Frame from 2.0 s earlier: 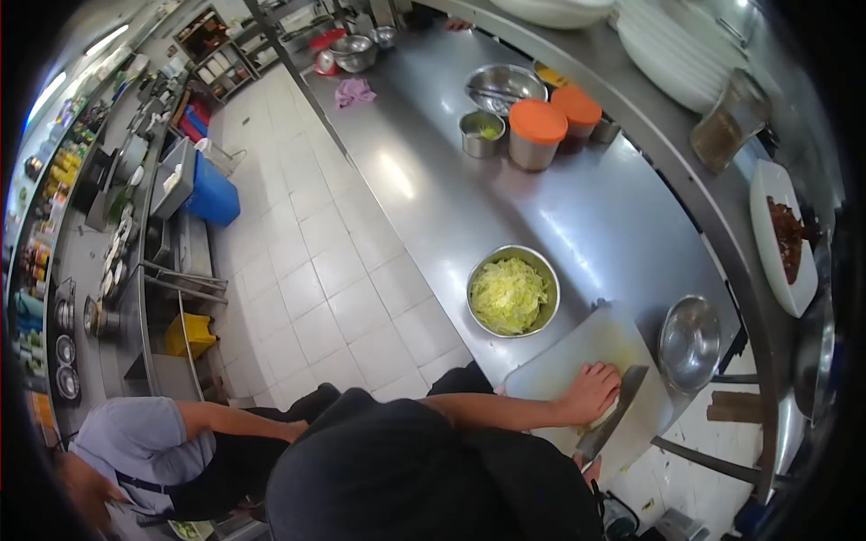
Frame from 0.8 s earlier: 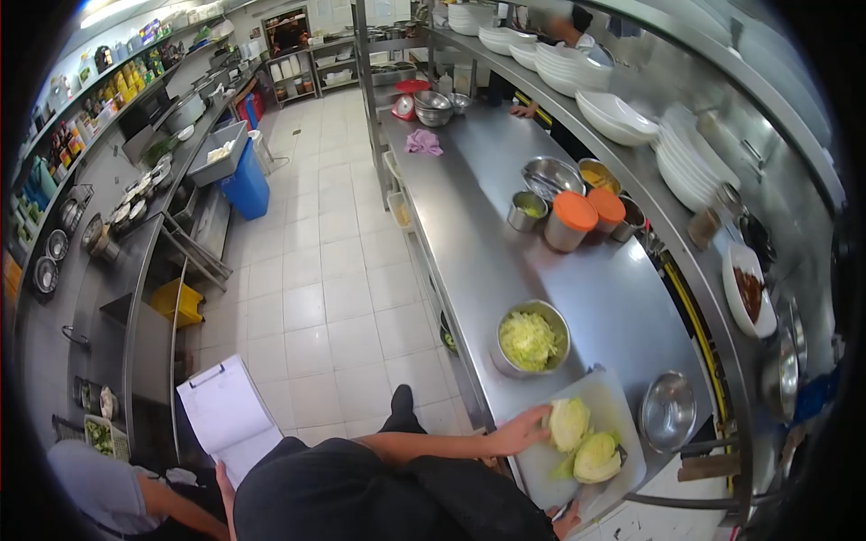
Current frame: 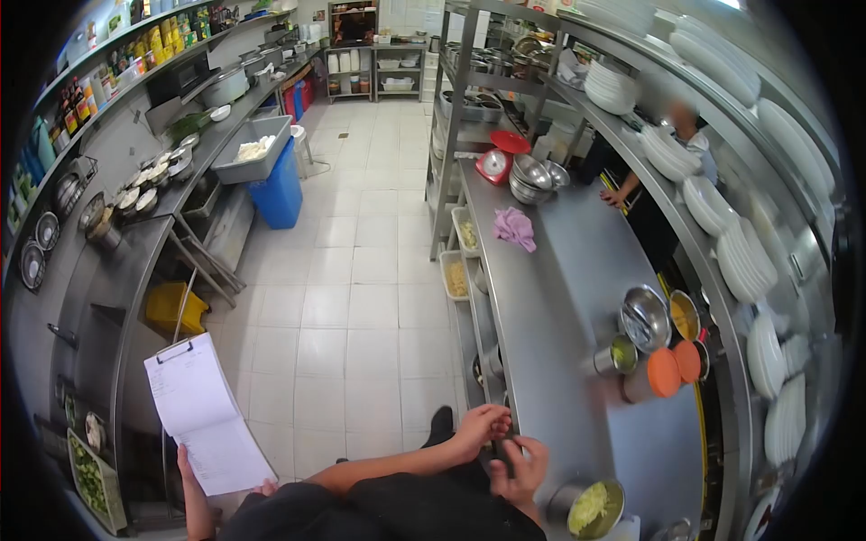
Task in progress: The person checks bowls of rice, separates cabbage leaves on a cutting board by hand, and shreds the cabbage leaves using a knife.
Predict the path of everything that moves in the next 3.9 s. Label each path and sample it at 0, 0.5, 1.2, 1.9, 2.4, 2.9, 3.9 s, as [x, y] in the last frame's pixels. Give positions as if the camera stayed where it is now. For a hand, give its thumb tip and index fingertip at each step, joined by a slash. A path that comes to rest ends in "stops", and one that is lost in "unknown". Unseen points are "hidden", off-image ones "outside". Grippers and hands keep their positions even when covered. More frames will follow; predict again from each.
left hand: [502, 406]/[511, 411] [354, 193]/[396, 188] [315, 216]/[313, 221] [207, 183]/[208, 188] [154, 203]/[161, 209] [150, 210]/[151, 210] [155, 184]/[156, 185]
right hand: [497, 452]/[508, 442] [435, 238]/[429, 242] [404, 205]/[406, 207] [355, 139]/[356, 143] [333, 209]/[334, 212] [335, 161]/[338, 164] [323, 176]/[327, 180]

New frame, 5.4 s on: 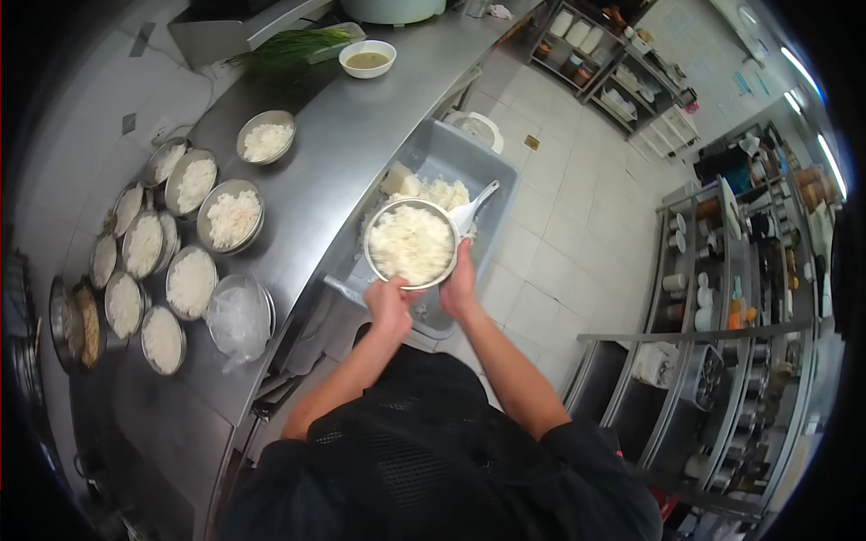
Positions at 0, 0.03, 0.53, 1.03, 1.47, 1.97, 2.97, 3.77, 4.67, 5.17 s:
steel bowl of rice: [411, 243] [402, 241] [430, 224] [423, 237] [413, 247] [362, 250] [220, 400] [208, 440] hidden hidden
left hand: [401, 275]/[398, 275] [393, 271]/[390, 271] [399, 257]/[397, 254] [377, 254]/[378, 248] [354, 228]/[354, 228] [320, 264]/[327, 253] [243, 412]/[248, 412] [385, 243]/[400, 218] [404, 229]/[409, 232] [472, 214]/[483, 183]
right hand: [465, 236]/[440, 228] [464, 235]/[439, 232] [451, 224]/[426, 221] [440, 235]/[424, 231] [463, 250]/[442, 248] [419, 283]/[421, 263] [461, 322]/[442, 301] [479, 461]/[475, 454] [523, 216]/[498, 180] [481, 217]/[451, 211]

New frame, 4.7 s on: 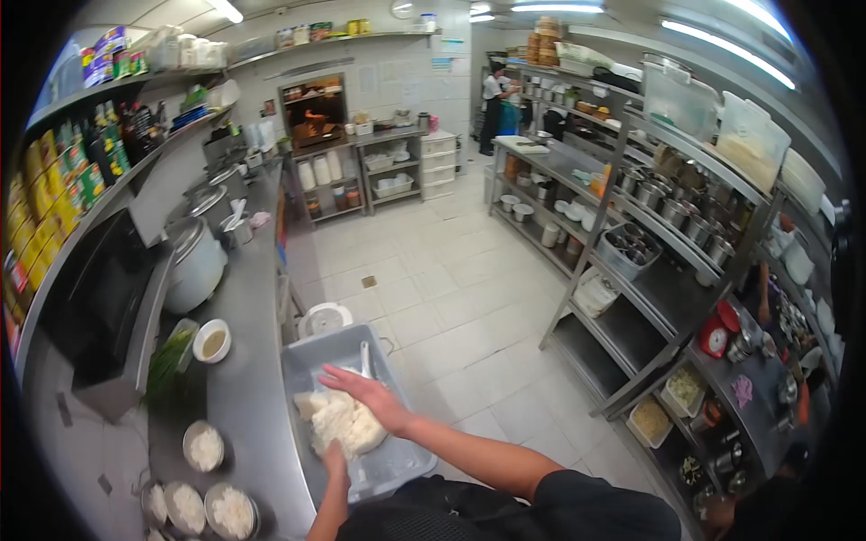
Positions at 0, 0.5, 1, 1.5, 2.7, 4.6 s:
left hand: [337, 433]/[345, 431] [340, 398]/[333, 374] [342, 385]/[363, 382] [459, 340]/[468, 348] [628, 524]/[621, 523] outside
right hand: [351, 380]/[328, 370] [363, 386]/[349, 398] [372, 441]/[367, 420] [633, 503]/[623, 478] outside unknown

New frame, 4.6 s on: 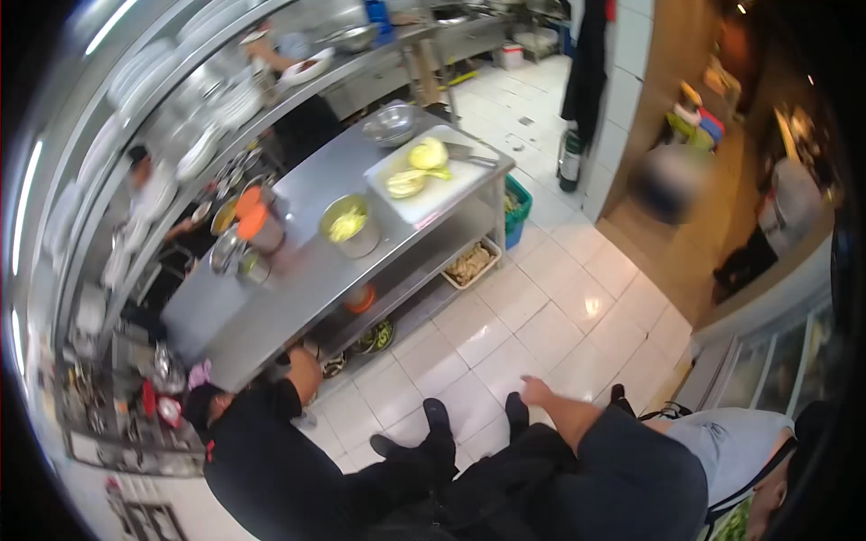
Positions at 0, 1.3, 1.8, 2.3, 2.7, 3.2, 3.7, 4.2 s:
steel cleaver: [464, 153] [464, 153] [464, 153] [446, 152] [448, 158] stops
round cabbage half: [405, 184] [405, 184] [405, 184] [406, 181] [406, 188] [387, 168] stops
left hand: [382, 464]/[402, 461] [437, 137]/[447, 140] [389, 144]/[393, 145] [393, 172]/[382, 177] [398, 183]/[379, 199] [380, 165]/[373, 177] [346, 177]/[344, 176] [469, 116]/[467, 113]
right hand: [518, 391]/[518, 384] [504, 148]/[500, 139] [478, 131]/[476, 129] [463, 146]/[459, 137] [465, 159]/[464, 151] stops

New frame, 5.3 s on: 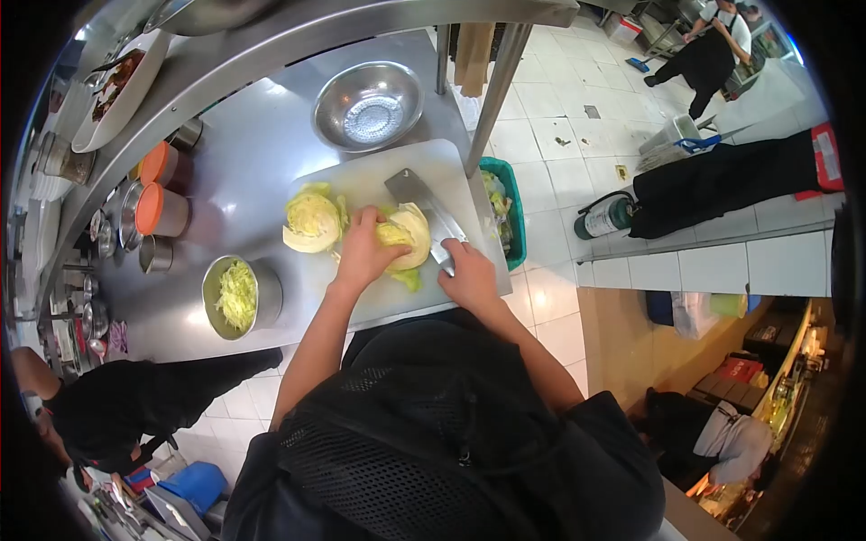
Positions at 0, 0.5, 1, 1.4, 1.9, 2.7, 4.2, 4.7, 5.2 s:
steel cleaver: [425, 211] [440, 209] [411, 216] [406, 215] [412, 212] [407, 215] [389, 231] [392, 238] [380, 222]
leafy cabbage half: [403, 237] [394, 229] [391, 234] [390, 239] [387, 238] [388, 239] [377, 246] [380, 246] [366, 252]
left hand: [403, 246]/[382, 215] [392, 235]/[386, 203] [387, 232]/[381, 206] [383, 235]/[378, 210] [375, 242]/[370, 219] [376, 236]/[380, 207] [362, 260]/[365, 237] [371, 266]/[369, 243] [360, 275]/[350, 259]
right hand: [444, 270]/[446, 242] [453, 266]/[457, 246] [436, 275]/[439, 256] [433, 275]/[435, 256] [440, 271]/[445, 257] [433, 277]/[437, 256] [427, 278]/[425, 271] [432, 294]/[429, 282] [414, 264]/[419, 256]

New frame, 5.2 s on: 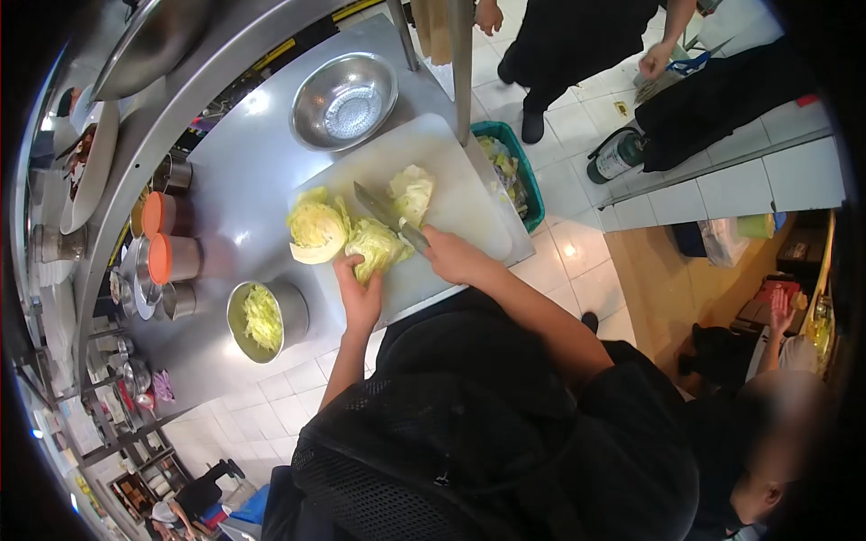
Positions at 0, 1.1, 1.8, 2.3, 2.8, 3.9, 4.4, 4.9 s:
steel cleaver: [383, 212] [460, 162] [459, 159] [473, 160] [440, 186] [439, 179] stops
leafy cabbage half: [375, 246] [347, 253] stops
pale cabbage leaves: hidden [435, 215] [438, 235] [422, 204] [403, 217] [419, 240] [405, 228] [407, 242]
left hand: [375, 270]/[361, 256] [418, 229]/[415, 214] [430, 261]/[427, 243] [421, 211]/[423, 199] [397, 224]/[399, 198] [406, 222]/[411, 226] [394, 213]/[393, 213] [399, 221]/[402, 227]
right hand: [427, 247]/[430, 237] [480, 211]/[483, 188] [481, 210]/[482, 187] [486, 207]/[487, 189] [460, 236]/[456, 200] [418, 235]/[411, 192] [416, 247]/[401, 207] [439, 234]/[421, 230]

